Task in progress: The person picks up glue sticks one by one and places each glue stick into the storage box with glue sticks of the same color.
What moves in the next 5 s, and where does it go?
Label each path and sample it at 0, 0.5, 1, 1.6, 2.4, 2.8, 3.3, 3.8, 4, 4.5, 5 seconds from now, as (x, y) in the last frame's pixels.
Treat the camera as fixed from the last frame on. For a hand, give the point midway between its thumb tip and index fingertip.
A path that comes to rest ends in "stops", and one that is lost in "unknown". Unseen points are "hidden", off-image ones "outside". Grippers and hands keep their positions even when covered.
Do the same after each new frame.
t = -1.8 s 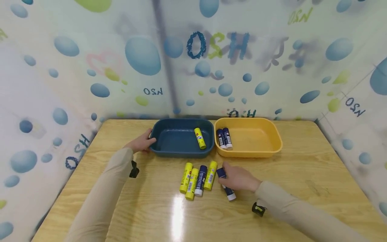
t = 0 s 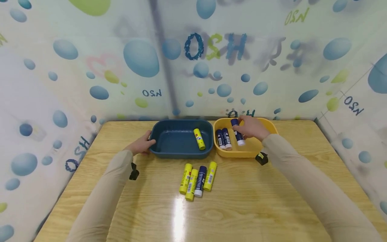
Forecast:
dark blue glue stick: (238, 132) (237, 132) (233, 137) stops
right hand: (232, 127) (231, 126) (228, 131) (228, 132) (230, 133) (227, 136) (225, 141) (218, 157) (215, 166) (210, 172) (208, 171)

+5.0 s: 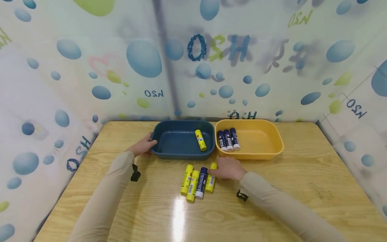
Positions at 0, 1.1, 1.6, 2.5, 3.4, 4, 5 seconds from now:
yellow glue stick: (211, 178) (217, 176) (215, 172) (214, 166) (210, 150) (203, 141) (196, 138)
right hand: (209, 172) (210, 171) (209, 166) (208, 162) (205, 147) (199, 138) (191, 134)

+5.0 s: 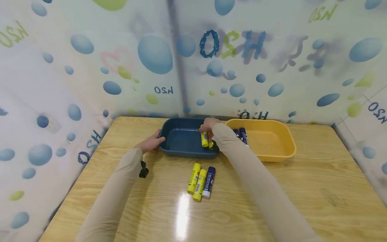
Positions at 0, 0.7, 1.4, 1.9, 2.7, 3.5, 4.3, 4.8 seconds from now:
right hand: (200, 132) (198, 133) (201, 132) (206, 130) (203, 143) (199, 164) (208, 181) (209, 182)

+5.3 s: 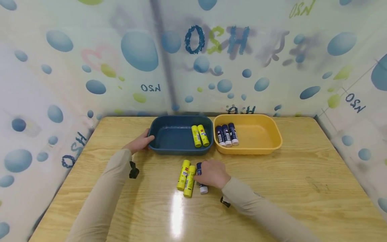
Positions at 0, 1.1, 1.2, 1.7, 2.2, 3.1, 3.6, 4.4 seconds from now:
dark blue glue stick: (201, 178) (210, 175) (211, 175) (216, 170) (224, 159) (239, 141) (243, 132) (247, 131)
right hand: (197, 179) (204, 170) (205, 169) (209, 168) (217, 157) (234, 141) (239, 132) (243, 130)

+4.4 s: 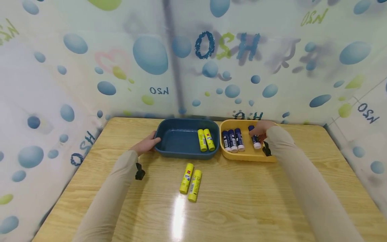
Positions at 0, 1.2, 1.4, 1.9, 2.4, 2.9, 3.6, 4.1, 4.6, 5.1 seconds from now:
dark blue glue stick: (255, 137) (246, 141) stops
yellow glue stick: (195, 186) (195, 186) (195, 186) (195, 186) (195, 186) (195, 186) (195, 186) (195, 185) (201, 180) (206, 175)
right hand: (250, 135) (246, 138) (244, 139) (238, 142) (225, 154) (209, 172) (196, 183) (193, 182) (196, 179) (201, 173)

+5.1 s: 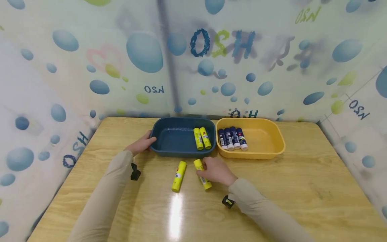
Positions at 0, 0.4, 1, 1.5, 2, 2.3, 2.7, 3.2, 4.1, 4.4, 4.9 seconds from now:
yellow glue stick: (203, 174) (203, 169) (203, 165) (203, 155) (200, 146) (199, 140) (196, 135) (194, 136) (191, 139) stops
right hand: (198, 172) (198, 168) (198, 164) (197, 154) (196, 145) (194, 140) (190, 134) (189, 132) (185, 133) stops

